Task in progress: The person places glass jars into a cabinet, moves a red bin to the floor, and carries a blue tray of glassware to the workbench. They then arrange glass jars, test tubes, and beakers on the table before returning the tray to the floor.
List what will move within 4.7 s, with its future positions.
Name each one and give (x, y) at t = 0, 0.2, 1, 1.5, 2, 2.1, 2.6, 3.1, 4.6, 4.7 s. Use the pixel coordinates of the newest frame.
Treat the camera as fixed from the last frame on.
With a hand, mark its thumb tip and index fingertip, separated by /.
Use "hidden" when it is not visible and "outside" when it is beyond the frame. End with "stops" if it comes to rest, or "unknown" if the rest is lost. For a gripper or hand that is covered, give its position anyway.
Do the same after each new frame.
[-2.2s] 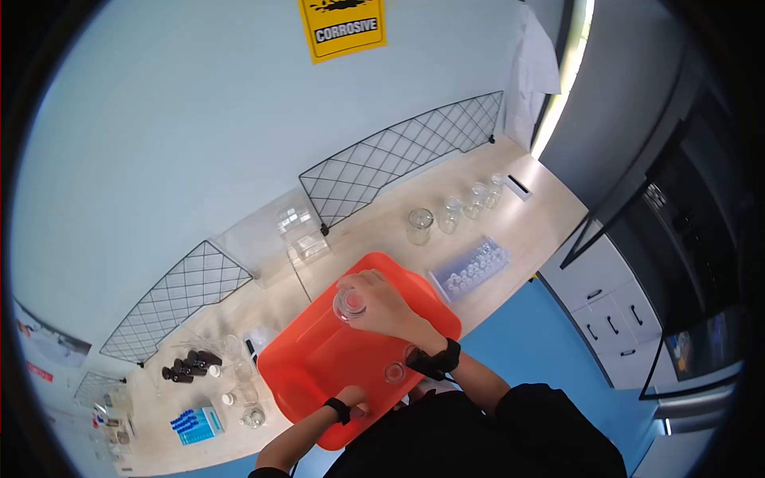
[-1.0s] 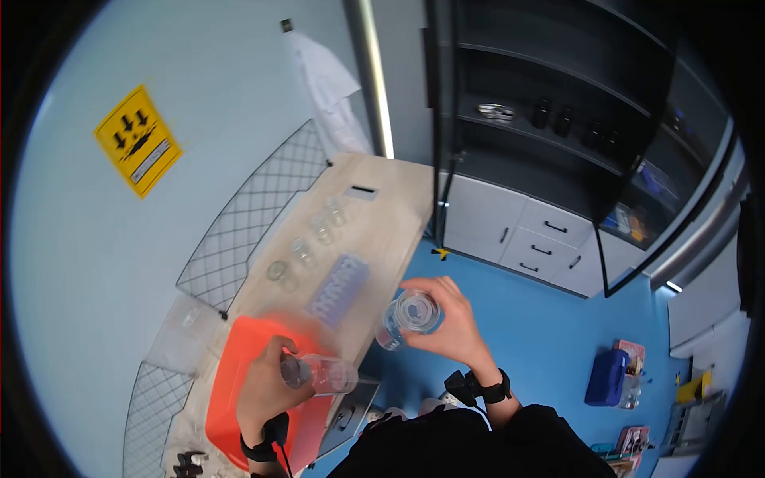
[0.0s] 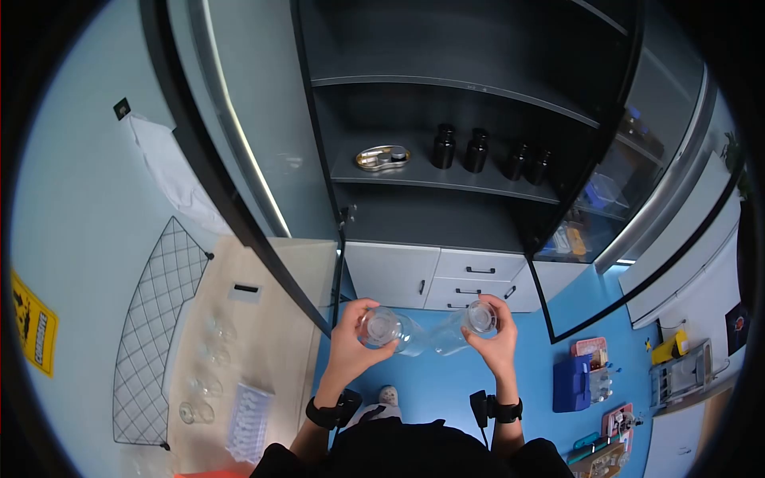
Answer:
large clear glass jar: (463, 327) (460, 293) (479, 192) (497, 54) (466, 50) (463, 49) (448, 45) (418, 43) (409, 42) (409, 42)
clear glass jar: (393, 331) (392, 296) (423, 197) (429, 60) (421, 52) (420, 51) (391, 47) (354, 48) (349, 44) (349, 44)
left hand: (395, 341)/(374, 303) (399, 305)/(386, 272) (431, 200)/(418, 171) (444, 38)/(424, 24) (431, 33)/(415, 22) (431, 33)/(415, 21) (403, 31)/(384, 19) (364, 34)/(341, 27) (396, 374)/(384, 371) (398, 411)/(384, 408)
right hand: (465, 329)/(481, 298) (462, 300)/(478, 273) (480, 204)/(477, 178) (500, 46)/(498, 35) (463, 35)/(470, 27) (459, 35)/(467, 27) (440, 34)/(452, 24) (409, 33)/(421, 21) (437, 309)/(414, 307) (426, 345)/(399, 340)

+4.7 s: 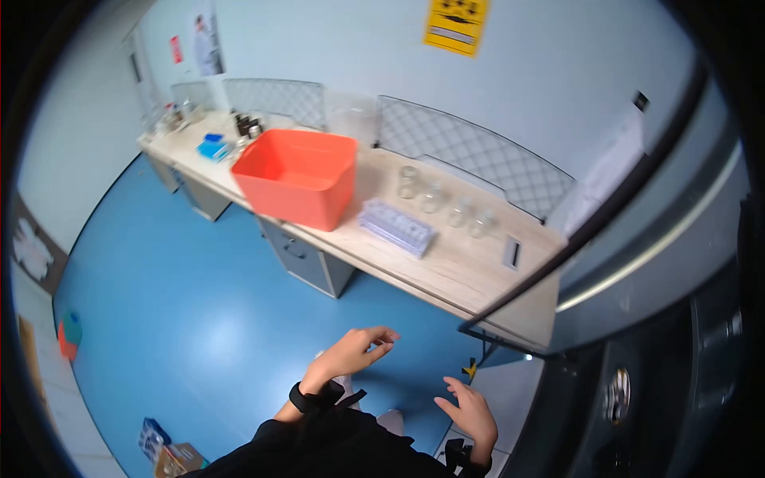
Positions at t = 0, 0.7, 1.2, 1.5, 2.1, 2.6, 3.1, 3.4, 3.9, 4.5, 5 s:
large clear glass jar: hidden hidden (291, 187) (291, 187) (301, 206) (296, 211) (303, 184) (299, 141) (319, 147) (413, 399) outside
clear glass jar: hidden hidden (307, 192) (307, 192) (316, 212) (316, 215) (311, 175) (318, 138) (338, 183) outside hidden
left hand: (388, 348)/(395, 339) (202, 260)/(206, 255) (244, 163)/(247, 160) (278, 150)/(285, 143) (296, 205)/(302, 205) (297, 211)/(299, 212) (296, 185)/(301, 181) (295, 142)/(300, 133) (310, 147)/(323, 135) (403, 397)/(444, 388) unknown
right hand: (436, 400)/(450, 378) (267, 265)/(273, 255) (307, 155)/(314, 152) (306, 150)/(311, 147) (310, 213)/(312, 214) (308, 216)/(312, 215) (306, 177)/(311, 171) (306, 144)/(317, 138) (307, 189)/(323, 185) outside unknown

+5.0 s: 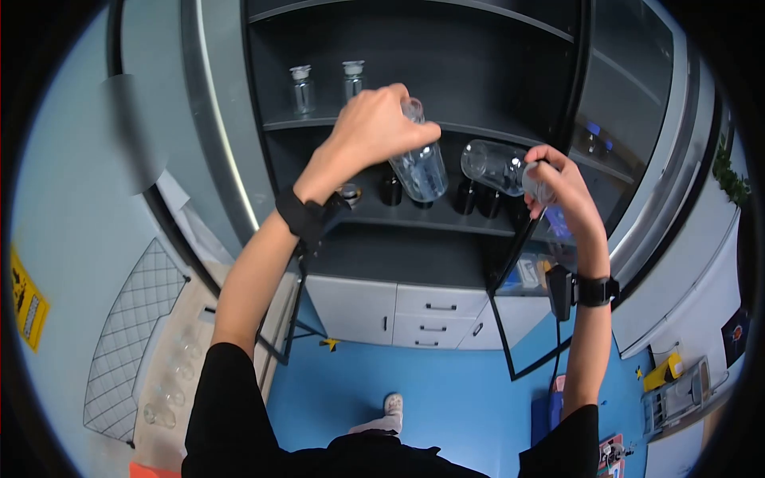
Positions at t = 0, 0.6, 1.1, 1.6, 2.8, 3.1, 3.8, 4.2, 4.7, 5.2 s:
large clear glass jar: (417, 155) (434, 88) (428, 92) stops
clear glass jar: (504, 168) (486, 93) (480, 92) (474, 92) stops
left glass cabinet door: (197, 179) (197, 179) (197, 179) (197, 179) (197, 179) (197, 179) (216, 207) (234, 304) stops
right glass cabinet door: (616, 209) (616, 209) (616, 209) (616, 209) (616, 209) (599, 225) (558, 260) hidden hidden hidden
left hand: (423, 130)/(400, 108) (445, 66)/(423, 66) (441, 74)/(421, 68) (438, 75)/(420, 63) (379, 271)/(374, 264) (341, 381)/(329, 379) (254, 318)/(226, 307) (278, 419)/(264, 406) outside unknown
right hand: (532, 169)/(527, 164) (486, 73)/(486, 78) (469, 70)/(476, 78) (464, 71)/(471, 81) (417, 221)/(421, 222) (393, 271)/(398, 276) (492, 343)/(492, 355) (383, 343)/(390, 350) (234, 452)/(239, 450) outside

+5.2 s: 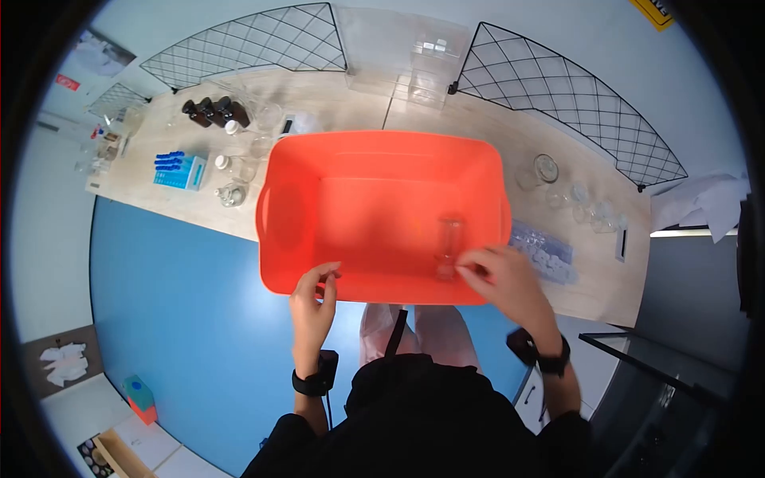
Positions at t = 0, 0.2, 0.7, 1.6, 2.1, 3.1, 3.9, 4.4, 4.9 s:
small clear glass jar: (448, 247) (448, 247) (448, 247) (449, 227) (448, 229) (593, 421) outside hidden hidden
left hand: (330, 277)/(335, 265) (350, 273)/(355, 260) (363, 279)/(366, 267) (363, 279)/(367, 272) (365, 281)/(367, 267) (564, 412)/(598, 394) outside unknown
right hand: (465, 271)/(468, 265) (413, 276)/(410, 275) (420, 276)/(421, 275) (442, 271)/(441, 266) (450, 236)/(438, 233) (594, 433)/(598, 404) outside unknown

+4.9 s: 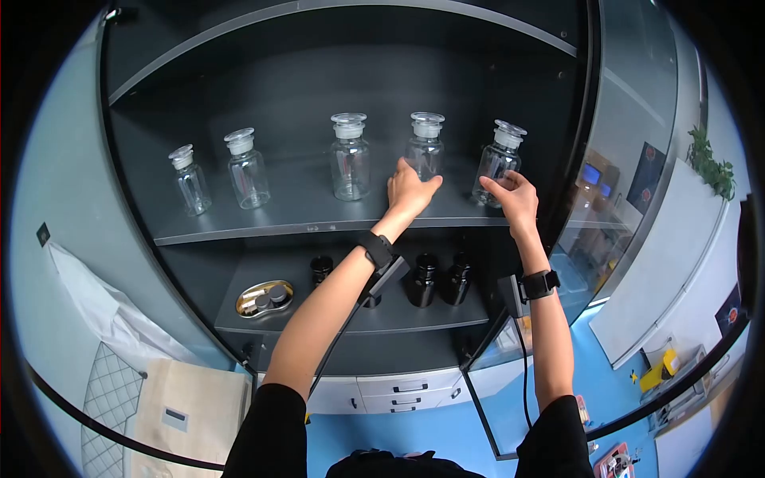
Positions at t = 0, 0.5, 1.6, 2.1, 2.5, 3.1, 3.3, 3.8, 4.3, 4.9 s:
left glass cabinet door: (119, 299) (119, 299) (119, 299) (100, 322) (206, 296) (235, 269) (239, 264) (202, 360) (220, 418) hidden
right glass cabinet door: (622, 287) (622, 287) (622, 287) (586, 327) (565, 349) (461, 275) (432, 255) (419, 301) hidden hidden
left hand: (438, 178)/(404, 159) (444, 181)/(406, 163) outside (205, 467)/(199, 468) (296, 433)/(283, 442) (327, 395)/(311, 400) (332, 388)/(317, 392) (316, 450)/(309, 446) outside unknown
right hand: (483, 180)/(508, 173) (481, 180)/(507, 170) (595, 448)/(596, 444) (584, 446)/(587, 442) (504, 458)/(516, 450) (362, 387)/(377, 403) (353, 369)/(366, 384) (354, 396)/(358, 394) outside unknown

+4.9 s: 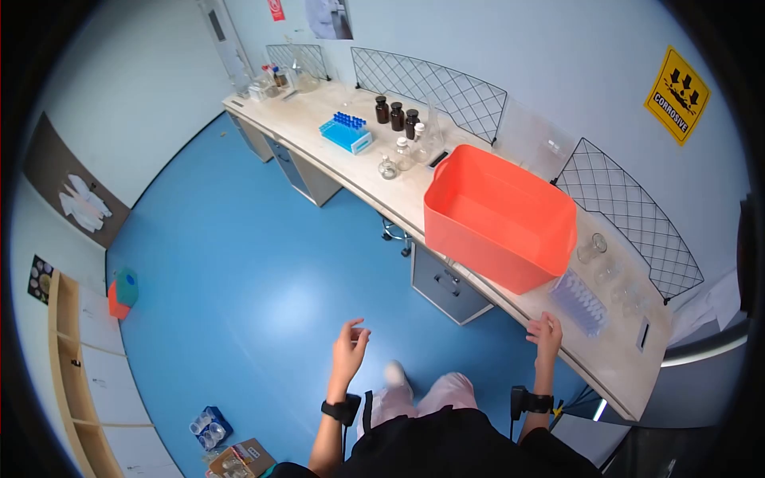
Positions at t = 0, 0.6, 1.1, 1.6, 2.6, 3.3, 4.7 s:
red plastic bin: (500, 217) (499, 221) (444, 235) (258, 273) (150, 286) (117, 277) (111, 315)
left hand: (368, 331)/(362, 320) (446, 212)/(434, 223) (372, 266)/(381, 267) (218, 332)/(227, 328) (134, 313)/(141, 313) (101, 290)/(103, 297) (97, 329)/(100, 330)
right hand: (543, 316)/(541, 315) (558, 271)/(556, 275) (507, 239)/(502, 242) (310, 249)/(310, 253) (157, 235)/(156, 241) (125, 241)/(126, 245) (109, 291)/(113, 291)

